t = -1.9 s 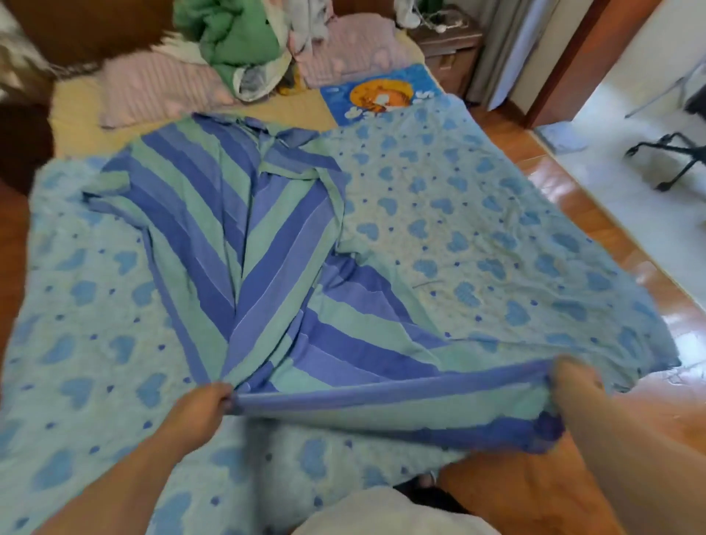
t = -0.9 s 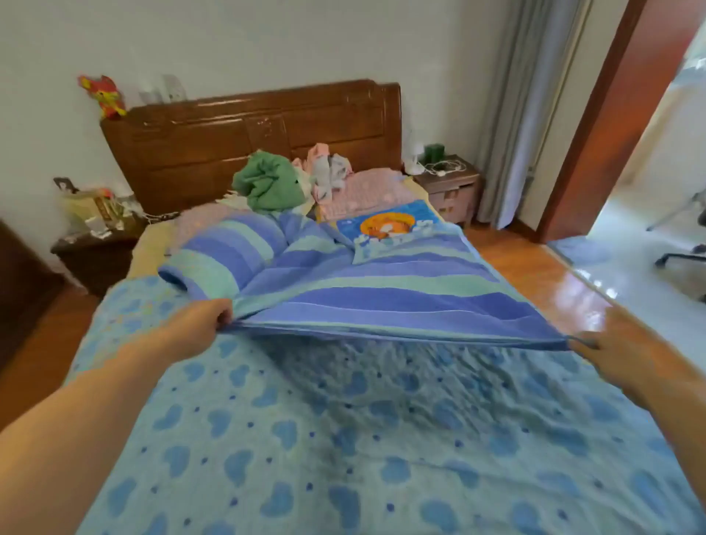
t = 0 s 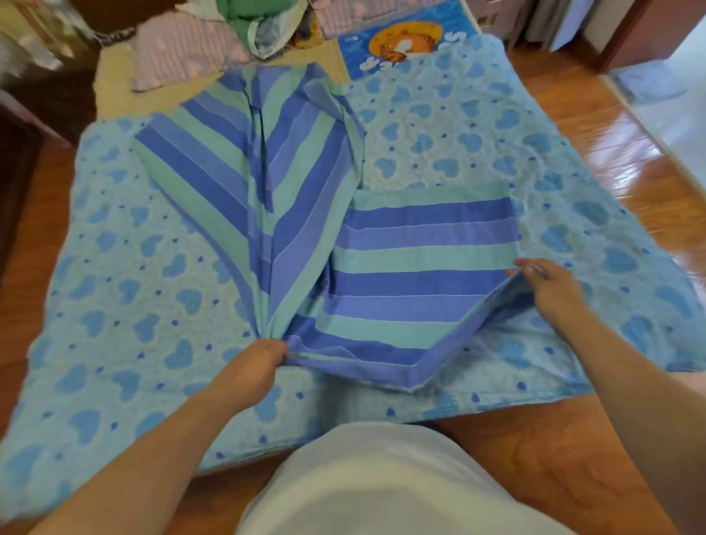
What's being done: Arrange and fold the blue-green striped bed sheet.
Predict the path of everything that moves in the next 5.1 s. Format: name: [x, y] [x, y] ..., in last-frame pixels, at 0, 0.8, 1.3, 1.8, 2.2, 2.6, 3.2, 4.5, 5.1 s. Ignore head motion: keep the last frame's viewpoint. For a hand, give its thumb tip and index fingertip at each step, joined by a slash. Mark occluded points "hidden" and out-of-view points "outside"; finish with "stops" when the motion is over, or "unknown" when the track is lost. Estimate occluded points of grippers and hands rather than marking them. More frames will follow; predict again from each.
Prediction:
blue-green striped bed sheet: [314, 237] [210, 197] [199, 210] [208, 210] [209, 208] [201, 211] [233, 255] [268, 251] [308, 222]
left hand: [273, 356]/[280, 363] [317, 315]/[324, 324] [293, 309]/[289, 312] [282, 329]/[288, 339] [281, 325]/[285, 335] [293, 337]/[290, 330] [309, 330]/[319, 300] [293, 295]/[289, 282] [166, 243]/[171, 238]
right hand: [527, 272]/[511, 271] [334, 327]/[332, 320] [345, 311]/[337, 307] [289, 368]/[292, 338] [303, 334]/[300, 344] [301, 335]/[299, 339] [539, 64]/[525, 47] [422, 82]/[391, 80] outside

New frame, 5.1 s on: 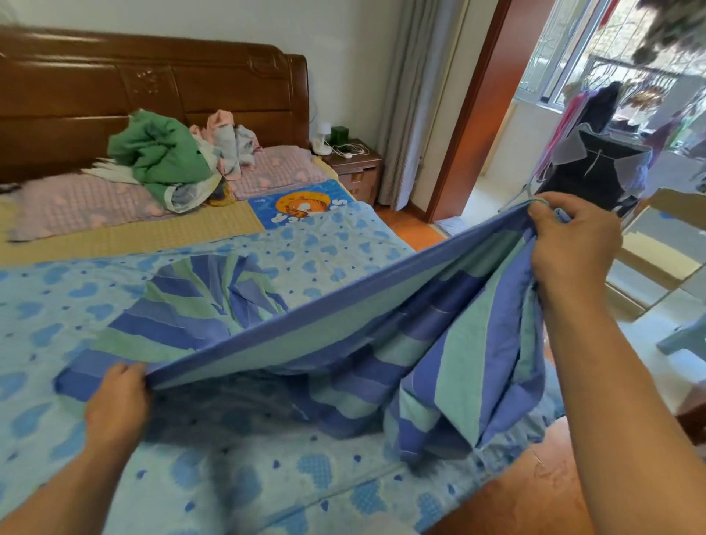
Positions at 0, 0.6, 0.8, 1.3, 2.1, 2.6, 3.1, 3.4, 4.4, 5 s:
blue-green striped bed sheet: [342, 336] [253, 400] [250, 410] [242, 411] [244, 405] [246, 414] [248, 412] [245, 417] [251, 386] [234, 384]
left hand: [141, 393]/[147, 386] [95, 533]/[105, 528] outside [116, 524]/[115, 508] outside outside outside outside [268, 461]/[262, 458] [249, 443]/[247, 449]
right hand: [537, 202]/[528, 195] [480, 435]/[473, 435] [468, 481]/[463, 482] [463, 508]/[456, 498] [492, 480]/[483, 478] [492, 518]/[479, 514] [503, 499]/[488, 496] [488, 513]/[469, 507] [527, 418]/[511, 406] [497, 419]/[480, 403]

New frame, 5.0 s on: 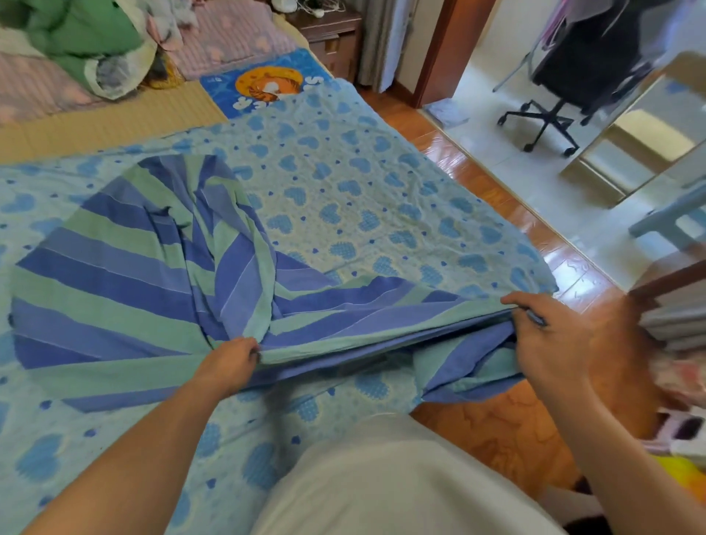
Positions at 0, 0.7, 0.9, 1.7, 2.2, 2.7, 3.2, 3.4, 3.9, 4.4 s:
blue-green striped bed sheet: [226, 298] [240, 298] [240, 295] [215, 276] [223, 304] [237, 303] [295, 162] outside [309, 151] [323, 274]
left hand: [253, 352]/[252, 357] [264, 364]/[269, 354] [243, 355]/[259, 345] [189, 305]/[202, 299] [228, 393]/[234, 382] [225, 387]/[231, 381] outside unknown
right hand: [522, 313]/[505, 298] [529, 316]/[510, 300] [539, 313]/[523, 296] [523, 292]/[506, 275] [496, 300]/[475, 284] [512, 280]/[490, 262] outside outside [472, 144]/[472, 154] [506, 296]/[491, 290]

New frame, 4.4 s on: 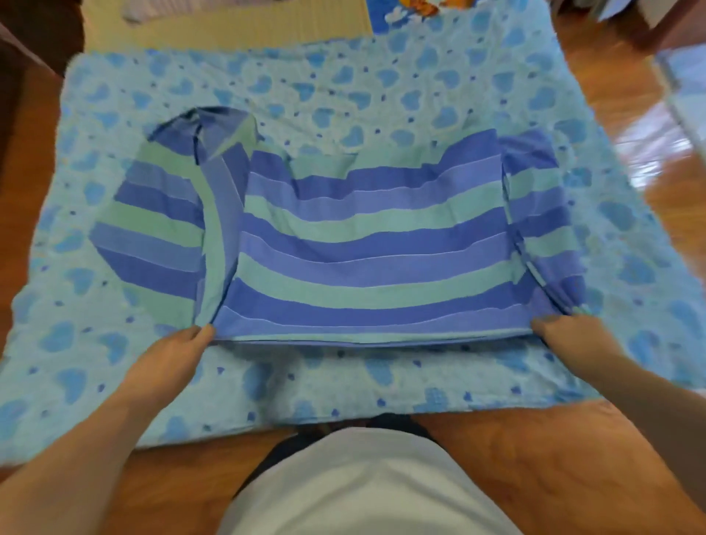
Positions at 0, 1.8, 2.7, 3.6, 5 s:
blue-green striped bed sheet: [353, 243] [272, 269] [204, 261] [93, 235] [210, 309]
left hand: [181, 365]/[206, 345] [178, 362]/[197, 358] [177, 355]/[186, 347] [133, 284]/[121, 280] [70, 382]/[95, 361]
right hand: [583, 367]/[564, 350] [568, 356]/[578, 358] [211, 336]/[216, 323] [207, 290]/[195, 278] [360, 403]/[361, 420]

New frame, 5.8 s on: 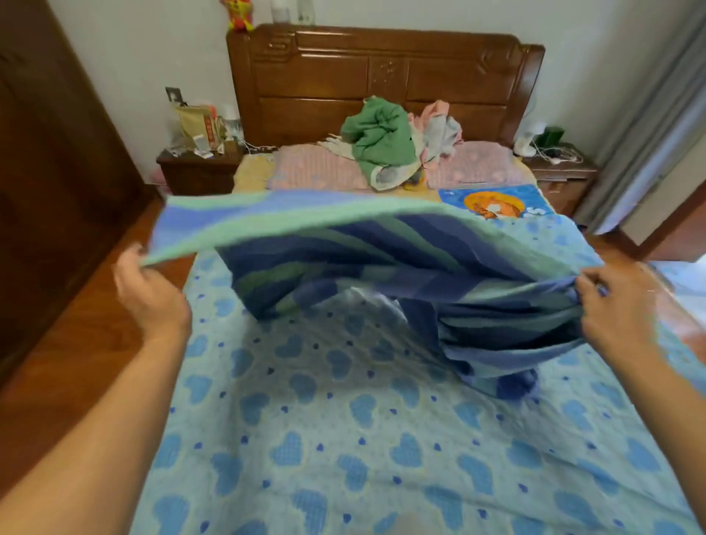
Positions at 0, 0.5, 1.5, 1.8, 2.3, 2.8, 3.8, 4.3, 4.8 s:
blue-green striped bed sheet: [386, 270] [394, 324] [375, 363] [437, 337] [450, 349] [390, 438] [382, 436] [390, 439] [394, 441]
left hand: [144, 272]/[144, 253] [398, 351]/[394, 339] [453, 326]/[449, 332] [361, 349]/[357, 341] [235, 327]/[236, 325] outside/[228, 528] outside outside outside
right hand: [580, 281]/[572, 286] [474, 318]/[468, 319] [479, 312]/[473, 318] [542, 293]/[536, 293] [647, 299]/[638, 298] outside outside outside outside

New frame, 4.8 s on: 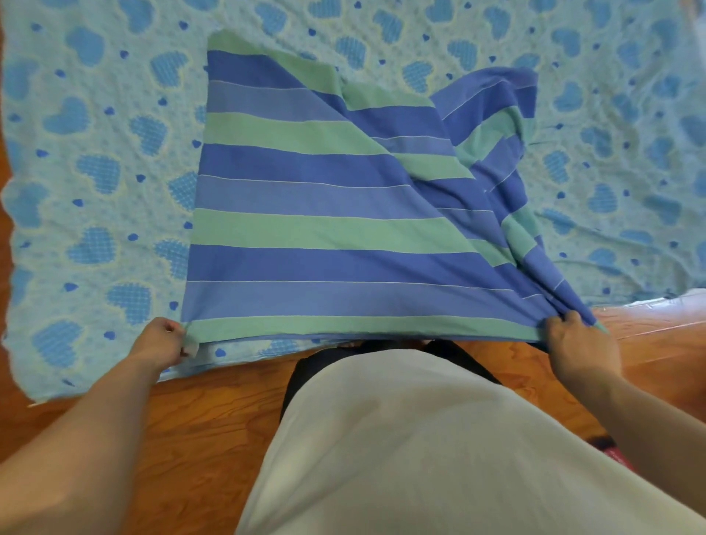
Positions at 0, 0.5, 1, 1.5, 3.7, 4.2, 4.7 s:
blue-green striped bed sheet: [364, 210] [358, 211] [353, 213] [391, 201] [518, 216] [547, 247] [503, 235]
left hand: [178, 330]/[180, 333] [196, 335]/[197, 330] [200, 321]/[190, 332] [156, 303]/[159, 297] [196, 405]/[173, 405] [277, 383]/[282, 379] [433, 365]/[444, 365]
right hand: [566, 338]/[555, 330] [544, 346]/[536, 334] [549, 348]/[542, 336] [648, 279]/[643, 260] outside outside [437, 432]/[374, 352]

